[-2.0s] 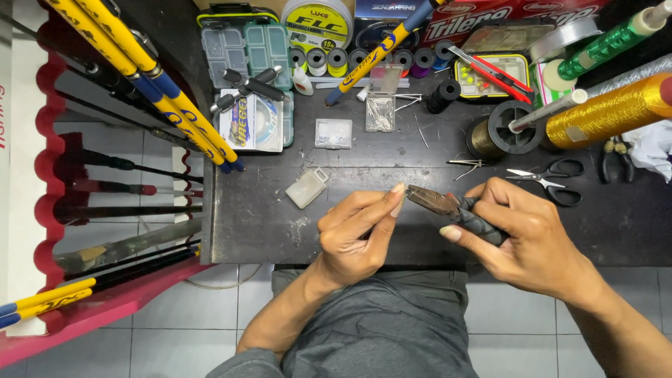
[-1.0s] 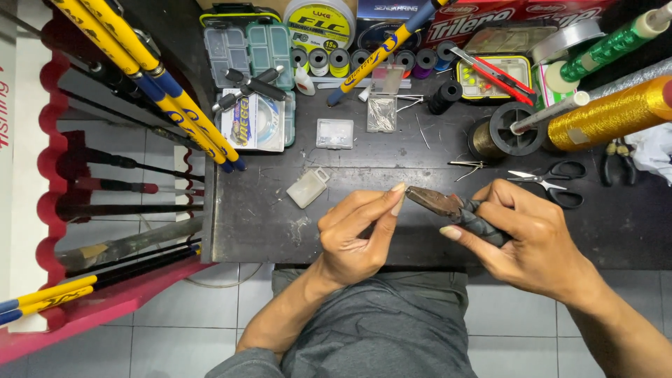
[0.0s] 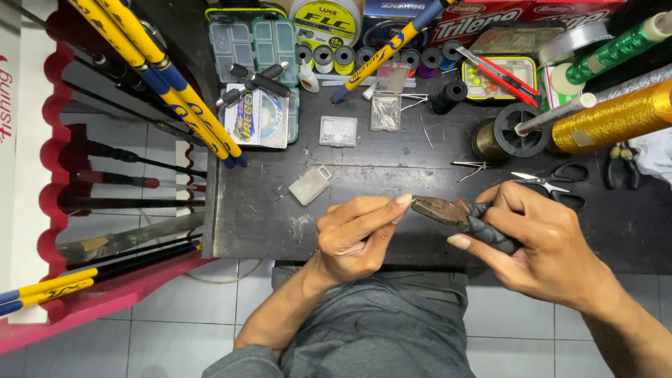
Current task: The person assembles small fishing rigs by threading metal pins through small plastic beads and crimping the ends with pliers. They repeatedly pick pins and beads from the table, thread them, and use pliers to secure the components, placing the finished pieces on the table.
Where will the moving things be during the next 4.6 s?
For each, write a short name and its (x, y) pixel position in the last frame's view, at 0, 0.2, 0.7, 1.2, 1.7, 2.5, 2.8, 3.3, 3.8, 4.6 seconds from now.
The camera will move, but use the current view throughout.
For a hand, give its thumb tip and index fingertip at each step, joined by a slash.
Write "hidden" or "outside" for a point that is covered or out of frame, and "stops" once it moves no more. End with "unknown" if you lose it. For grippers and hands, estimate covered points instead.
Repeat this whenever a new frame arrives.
rusty pliers with black wrapped handles: (465, 217) (465, 217) (466, 218) (472, 222) (486, 220) (480, 236) (481, 234) (475, 234) (469, 241) (479, 244)
small metal pin with bead: (413, 198) (412, 199) (414, 198) (419, 203) (424, 206) (429, 218) (424, 220) (422, 218) (424, 218) (432, 221)
left hand: (396, 208)/(401, 201) (397, 209)/(401, 200) (396, 207)/(402, 200) (396, 208)/(408, 205) (406, 204)/(419, 202) (408, 219)/(418, 222) (407, 218)/(411, 218) (405, 216)/(411, 213) (411, 218)/(416, 218) (415, 220)/(423, 223)
right hand: (457, 239)/(504, 242) (458, 240)/(503, 241) (460, 240)/(505, 240) (474, 233)/(521, 244) (483, 227)/(541, 251) (484, 229)/(519, 258) (475, 233)/(514, 251) (461, 251)/(505, 259) (457, 260)/(496, 269) (488, 265)/(471, 223)

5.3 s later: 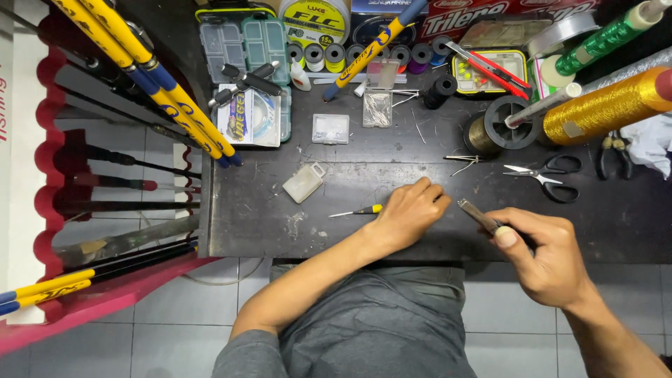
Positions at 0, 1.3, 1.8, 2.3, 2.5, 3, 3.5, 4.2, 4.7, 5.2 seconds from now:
rusty pliers with black wrapped handles: (494, 225) (431, 221) (436, 219) (431, 202) (436, 196) (449, 210) (452, 225) (459, 226) (461, 220) (462, 218)
small translucent case with hang tab: (303, 183) (368, 194) (386, 196) (320, 185) (308, 183) (291, 188) stops
small metal pin with bead: (462, 203) (382, 209) (388, 195) (393, 183) (402, 171) (417, 178) (415, 191) (412, 213) (413, 205) (413, 200)
left hand: (425, 203)/(434, 207) (365, 171)/(408, 147) (394, 174)/(419, 167) (345, 181)/(340, 158) (312, 184)/(305, 161) (408, 202)/(393, 173) (418, 203)/(419, 194) (402, 217)/(405, 210) (406, 205)/(404, 201) (404, 201)/(406, 199)
right hand: (499, 231)/(480, 227) (428, 225)/(430, 226) (433, 229)/(423, 216) (426, 210)/(434, 207) (432, 210)/(451, 187) (433, 221)/(467, 244) (439, 240)/(471, 261) (435, 241)/(469, 248) (439, 227)/(484, 249) (445, 218)/(487, 250)

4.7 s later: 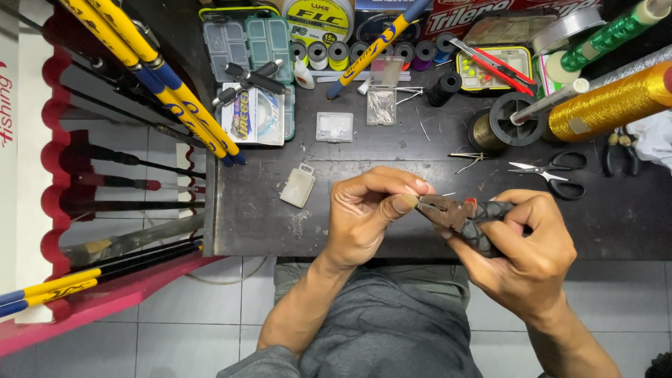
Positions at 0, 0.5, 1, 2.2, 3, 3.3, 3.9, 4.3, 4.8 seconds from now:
rusty pliers with black wrapped handles: (467, 216) (468, 213) (466, 221) (477, 211) (474, 187) (441, 181) (417, 156) stops
yellow and black float-shaped needle tool: (383, 208) (383, 208) (383, 208) (383, 208) (376, 194) (353, 148) (347, 96) (330, 97) (339, 97)
left hand: (412, 201)/(410, 196) (410, 197)/(412, 194) (416, 211)/(414, 204) (345, 161)/(357, 137) (366, 207)/(392, 181) (359, 139)/(367, 127) (354, 85)/(357, 72) (337, 90)/(340, 78) (348, 94)/(349, 83)
right hand: (445, 223)/(490, 245) (451, 214)/(494, 245) (441, 238)/(477, 244) (460, 221)/(491, 243) (476, 208)/(489, 198) (448, 203)/(457, 194) (381, 114)/(387, 111) (380, 112)/(383, 113) (387, 103)/(386, 107)

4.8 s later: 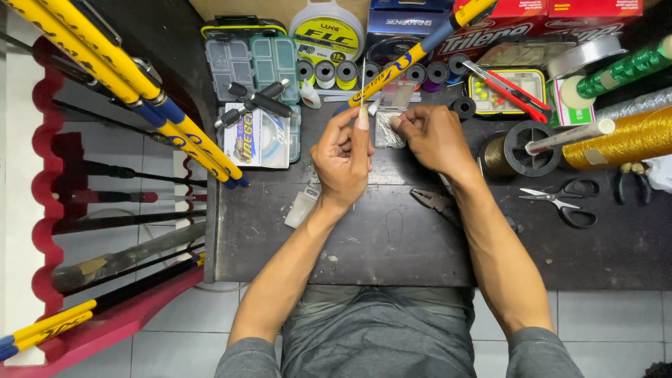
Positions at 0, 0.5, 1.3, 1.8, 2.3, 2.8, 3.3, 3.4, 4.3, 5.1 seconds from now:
yellow and black float-shaped needle tool: (358, 134) (375, 144) (384, 157) (378, 173) (372, 188) (366, 203) (366, 205) (365, 206) hidden hidden
small metal pin with bead: hidden (412, 122) (417, 120) (415, 122) (423, 125) (430, 129) (423, 130) (423, 128) hidden hidden
left hand: (363, 122)/(364, 111) (390, 132)/(394, 115) (402, 139)/(415, 118) (403, 140)/(410, 120) (399, 144)/(417, 126) (396, 142)/(405, 124) (397, 146)/(408, 128) (397, 147)/(409, 129) (402, 151)/(421, 135) (403, 150)/(417, 134)
right hand: (399, 125)/(398, 128) (421, 114)/(416, 121) (426, 119)/(426, 122) (424, 124)/(422, 127) (421, 128)/(421, 134) (444, 118)/(430, 128) (435, 118)/(425, 130) (435, 119)/(426, 129) (420, 138)/(416, 128) (421, 135)/(414, 139)

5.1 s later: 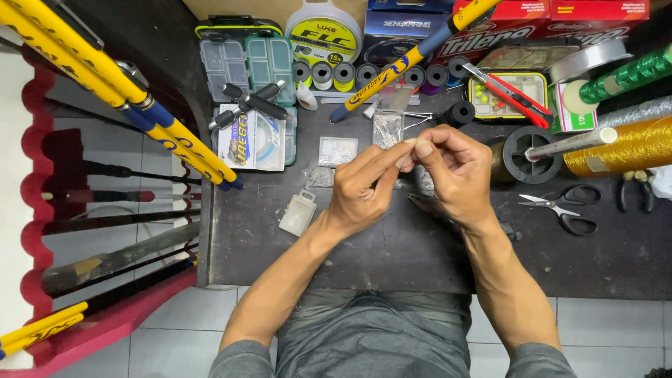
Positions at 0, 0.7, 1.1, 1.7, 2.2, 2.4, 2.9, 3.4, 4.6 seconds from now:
rusty pliers with black wrapped handles: (433, 209) (433, 209) (450, 218) (503, 256) (495, 266) (493, 269) (499, 271) (510, 271) (504, 295)
small metal pin with bead: hidden hidden hidden hidden (434, 244) (437, 243) (439, 243) (444, 250) (449, 293)
left hand: (398, 157)/(412, 141) (384, 141)/(389, 122) (392, 159)/(396, 138) (412, 245)/(414, 236) (419, 257)/(422, 246) (420, 258)/(428, 249) (414, 256)/(427, 253) (431, 261)/(439, 262) (432, 289)/(434, 291)
right hand: (416, 141)/(410, 146) (430, 166)/(431, 166) (450, 240)/(463, 207) (484, 268)/(530, 261) (482, 283)/(530, 291) (480, 285)/(527, 295) (494, 277)/(541, 291) (539, 272)/(567, 308) (490, 298)/(537, 314)

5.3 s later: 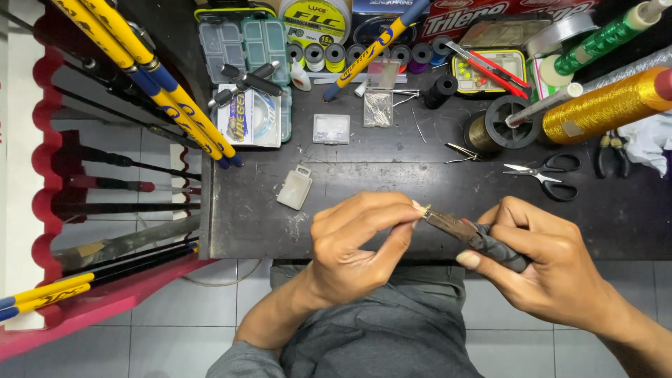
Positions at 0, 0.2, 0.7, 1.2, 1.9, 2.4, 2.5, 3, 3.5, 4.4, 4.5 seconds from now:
rusty pliers with black wrapped handles: (476, 237) (475, 237) (483, 237) (504, 232) (461, 223) (432, 225) (428, 225) (441, 230) (445, 224) (441, 193) (445, 194)
small translucent case with hang tab: (294, 188) (294, 188) (294, 188) (294, 188) (315, 200) (328, 208) (345, 204) (380, 196) (399, 201) (304, 179) hidden
yellow and black float-shaped needle tool: hidden (384, 192) hidden hidden (371, 205) stops
small metal pin with bead: (427, 211) (427, 210) (434, 210) (469, 209) (430, 203) (392, 209) (386, 212) (389, 219) (396, 196) (408, 160) (413, 158)
left hand: (413, 214)/(419, 211) (412, 214)/(419, 211) (418, 210)/(428, 210) (420, 186)/(436, 183) (331, 177)/(313, 163) (337, 194)/(336, 175) (354, 185)/(363, 162) (390, 176)/(410, 189) (418, 171)/(421, 187) (324, 179)/(309, 157) (347, 180)/(335, 158)
right hand: (463, 255)/(493, 264) (463, 256)/(495, 263) (484, 261)/(487, 213) (518, 243)/(487, 229) (467, 228)/(463, 237) (433, 228)/(437, 236) (426, 230)/(431, 235) (441, 237)/(442, 241) (439, 230)/(445, 237) (430, 203)/(466, 217) (430, 204)/(472, 226)

